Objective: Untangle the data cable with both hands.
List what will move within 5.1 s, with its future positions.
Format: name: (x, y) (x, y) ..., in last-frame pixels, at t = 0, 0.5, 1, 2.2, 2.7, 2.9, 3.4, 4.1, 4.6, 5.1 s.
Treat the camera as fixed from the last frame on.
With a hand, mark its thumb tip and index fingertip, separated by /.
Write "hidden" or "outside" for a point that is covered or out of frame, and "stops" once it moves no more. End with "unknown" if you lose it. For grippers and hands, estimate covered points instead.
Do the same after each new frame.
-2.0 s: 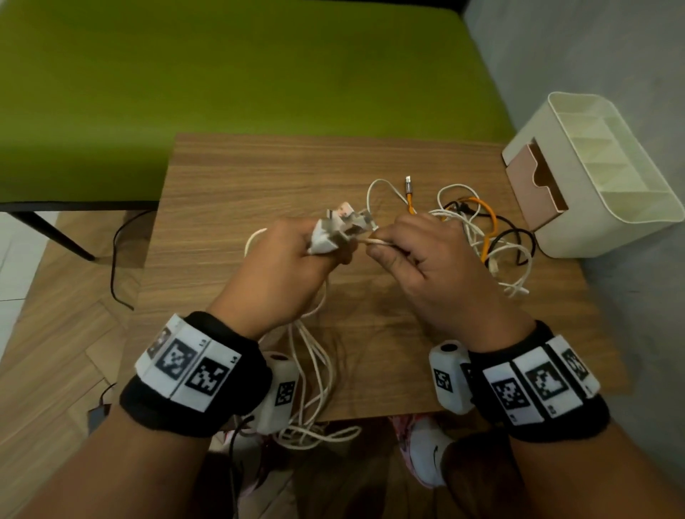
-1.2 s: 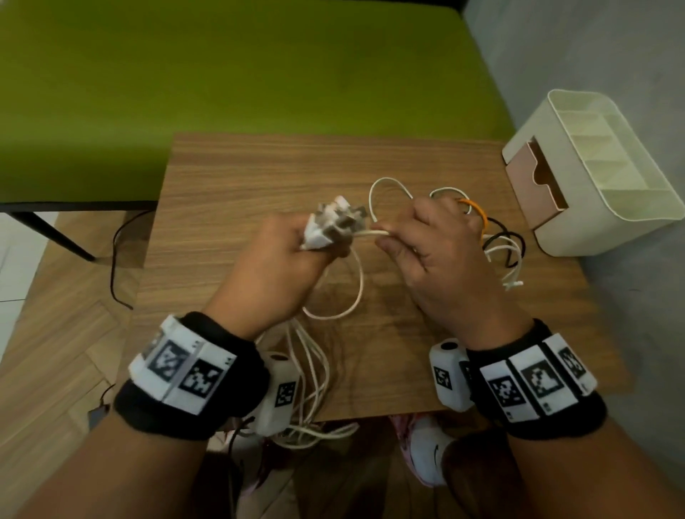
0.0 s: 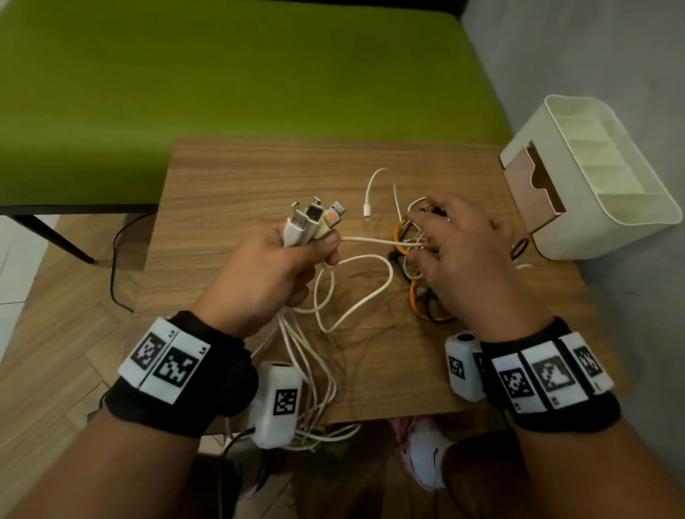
bundle of white USB cables: (307, 225) (289, 212) (336, 246) (261, 201) (281, 215) (314, 220) (197, 174) (275, 214) (78, 357) hidden
orange cable: (412, 284) (446, 208) (380, 250) (378, 274) (380, 286) (368, 277) outside stops
black cable: (430, 305) (483, 236) (456, 216) (416, 300) (438, 210) (438, 214) (411, 230) stops
thin white cable: (415, 235) (424, 213) (399, 222) (382, 247) (380, 251) (377, 245) (389, 248) (420, 250) stops
left hand: (337, 239)/(330, 261) (329, 226)/(304, 243) (361, 265)/(345, 278) (299, 234)/(290, 234) (290, 233)/(278, 247) (339, 233)/(335, 235) (246, 181)/(247, 190) (316, 220)/(326, 244) (193, 325)/(232, 450) unknown
right hand: (410, 252)/(404, 219) (378, 247)/(372, 251) (384, 248)/(376, 245) (391, 250)/(392, 243) (384, 245)/(377, 244) (373, 258)/(368, 256) (413, 250)/(413, 248) (410, 319)/(410, 314) outside outside

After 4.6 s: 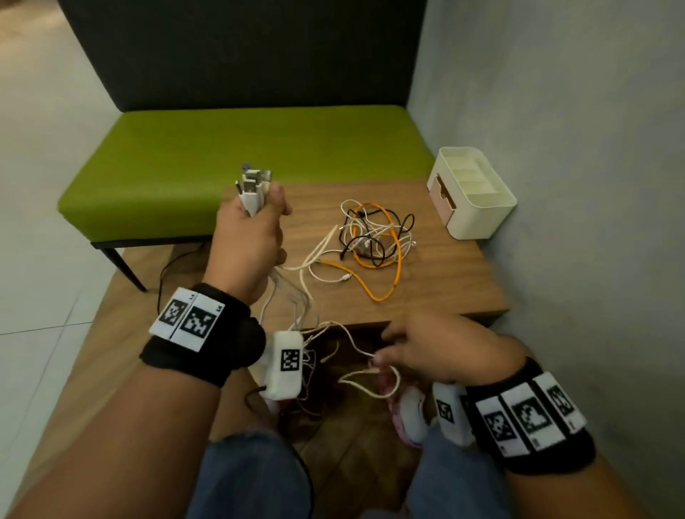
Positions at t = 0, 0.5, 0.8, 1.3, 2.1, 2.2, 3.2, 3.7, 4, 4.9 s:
bundle of white USB cables: (253, 193) (314, 237) (347, 282) (362, 342) (357, 313) (353, 303) (320, 155) (342, 264) (351, 283) (334, 215)
left hand: (275, 185)/(283, 211) (336, 237)/(327, 262) (359, 289)/(373, 300) (383, 351)/(391, 370) (366, 325)/(370, 340) (364, 310)/(370, 327) (338, 161)/(353, 181) (355, 273)/(358, 289) (361, 304)/(373, 311) (343, 218)/(331, 234)
right hand: (372, 358)/(383, 350) (346, 359)/(352, 338) (353, 311)/(347, 279) (360, 339)/(345, 314) (366, 312)/(364, 276) (369, 300)/(374, 263) (342, 326)/(358, 338) (353, 276)/(358, 240) (343, 289)/(345, 248) (372, 222)/(368, 221)

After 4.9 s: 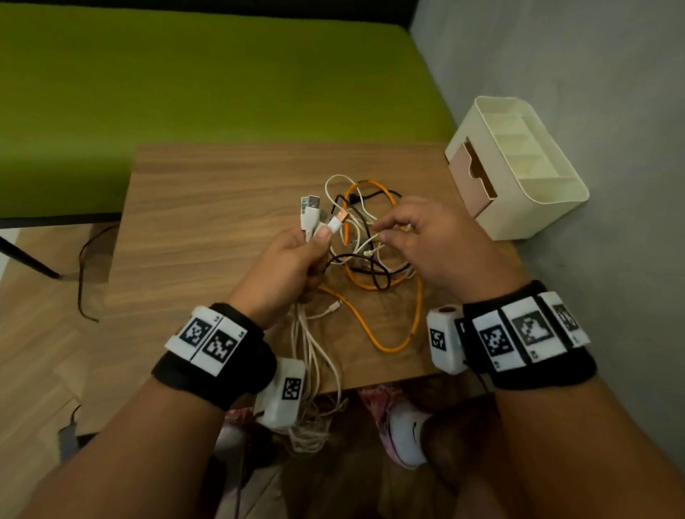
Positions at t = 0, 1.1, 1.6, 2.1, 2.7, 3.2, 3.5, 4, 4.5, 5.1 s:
bundle of white USB cables: (316, 219) (322, 208) (320, 208) (319, 207) (331, 207) (333, 206) (334, 205) (330, 202) (338, 196) (341, 201)
orange cable: (401, 284) (401, 284) (401, 284) (401, 284) (401, 284) (379, 265) (390, 268) (400, 271) (405, 271) (402, 276)
black cable: (366, 257) (366, 257) (366, 257) (381, 248) (386, 254) (395, 239) (392, 259) stops
thin white cable: (364, 241) (379, 244) (378, 244) (387, 238) (397, 246) stops
left hand: (333, 224)/(311, 253) (338, 219)/(322, 242) (333, 219)/(321, 240) (335, 217)/(322, 242) (345, 216)/(332, 240) (348, 217)/(333, 239) (350, 215)/(333, 239) (346, 210)/(331, 238) (357, 210)/(376, 220) (365, 216)/(370, 235)
right hand: (379, 229)/(372, 226) (422, 207)/(424, 207) (385, 253)/(384, 232) (416, 230)/(415, 229) (431, 261)/(438, 263) (418, 239)/(410, 203) (435, 238)/(427, 227) (455, 205)/(455, 209) (379, 227)/(385, 216) (379, 205)/(372, 180)

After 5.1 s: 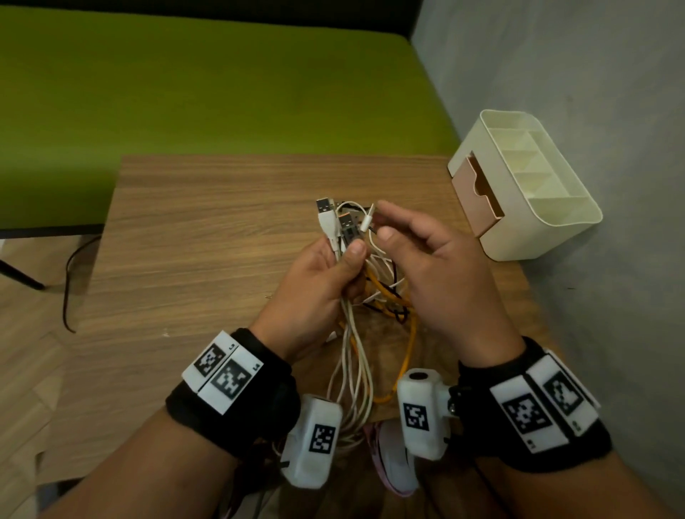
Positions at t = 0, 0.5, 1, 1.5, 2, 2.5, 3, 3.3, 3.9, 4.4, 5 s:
bundle of white USB cables: (338, 226) (363, 241) (366, 254) (278, 194) (247, 186) (337, 231) (343, 239) (311, 226) (342, 238) (301, 228) (339, 234)
orange cable: (407, 316) (407, 336) (403, 337) (379, 332) (388, 269) (395, 267) (395, 308) (414, 325) (391, 318) (373, 296) (340, 305)
left hand: (365, 242)/(370, 262) (381, 264)/(389, 281) (380, 268)/(388, 285) (290, 193)/(313, 215) (258, 181)/(283, 205) (357, 248)/(349, 259) (367, 270)/(358, 276) (337, 249)/(330, 265) (373, 262)/(360, 273) (325, 249)/(319, 259) (360, 254)/(358, 265)
right hand: (380, 231)/(373, 204) (388, 253)/(370, 197) (393, 269)/(354, 224) (348, 298)/(351, 293) (407, 269)/(406, 260) (365, 280)/(374, 275) (371, 267)/(386, 255) (396, 252)/(398, 260) (369, 253)/(371, 248) (399, 230)/(392, 241) (369, 250)/(365, 250)

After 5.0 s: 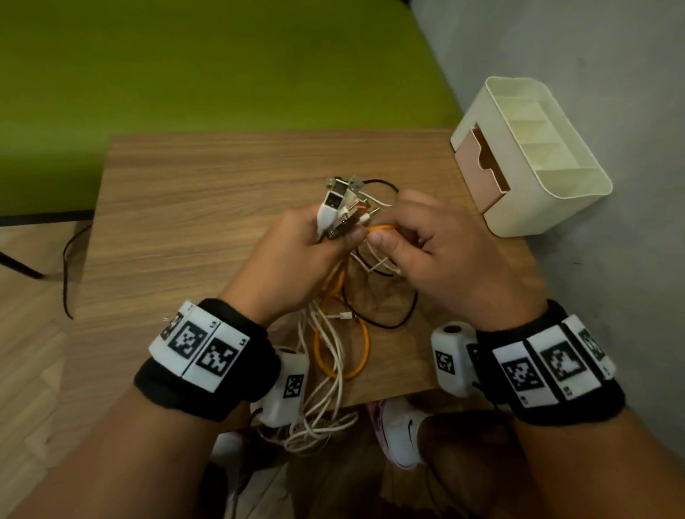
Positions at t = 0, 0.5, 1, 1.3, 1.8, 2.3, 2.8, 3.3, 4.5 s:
bundle of white USB cables: (339, 211) (305, 199) (291, 187) (342, 225) (266, 173) (339, 221) (244, 173) (279, 190) (309, 196)
orange cable: (342, 284) (334, 262) (334, 262) (348, 295) (347, 248) (344, 286) (328, 223) (331, 231) (352, 257)
left hand: (362, 231)/(360, 243) (331, 217)/(333, 217) (328, 205)/(323, 226) (366, 250)/(354, 259) (292, 185)/(302, 211) (361, 244)/(354, 247) (274, 188)/(276, 210) (308, 207)/(309, 220) (346, 225)/(332, 221)
right hand: (371, 227)/(366, 227) (385, 225)/(383, 234) (392, 209)/(385, 228) (378, 226)/(374, 238) (384, 216)/(380, 213) (367, 231)/(359, 231) (405, 225)/(409, 220) (378, 227)/(362, 222) (370, 234)/(366, 236)

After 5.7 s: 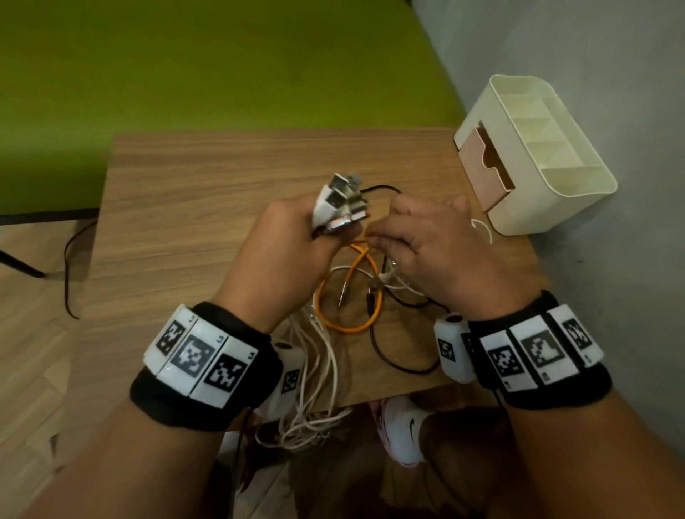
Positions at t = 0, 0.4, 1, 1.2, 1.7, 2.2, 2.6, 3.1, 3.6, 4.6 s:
bundle of white USB cables: (336, 207) (285, 175) (278, 180) (333, 205) (306, 214) (294, 293) (284, 305) (267, 280) (301, 205) (308, 198)
orange cable: (351, 273) (331, 242) (328, 243) (359, 288) (389, 316) (405, 441) outside (342, 386) (345, 349) (357, 302)
thin white cable: (394, 278) (394, 278) (394, 278) (394, 278) (394, 278) (394, 278) (394, 278) (394, 278) (394, 278) (404, 230)
left hand: (355, 223)/(352, 229) (325, 191)/(319, 209) (301, 185)/(299, 181) (354, 217)/(353, 213) (366, 220)/(335, 247) (320, 291)/(347, 341) (336, 331)/(370, 380) (294, 283)/(307, 312) (319, 200)/(325, 244) (316, 191)/(315, 230)
right hand: (366, 234)/(359, 232) (364, 230)/(376, 233) (394, 211)/(380, 191) (379, 204)/(363, 195) (435, 300)/(431, 285) (408, 499)/(398, 425) (326, 493)/(326, 476) (383, 364)/(377, 332) (366, 297)/(383, 306) (366, 223)/(366, 203)

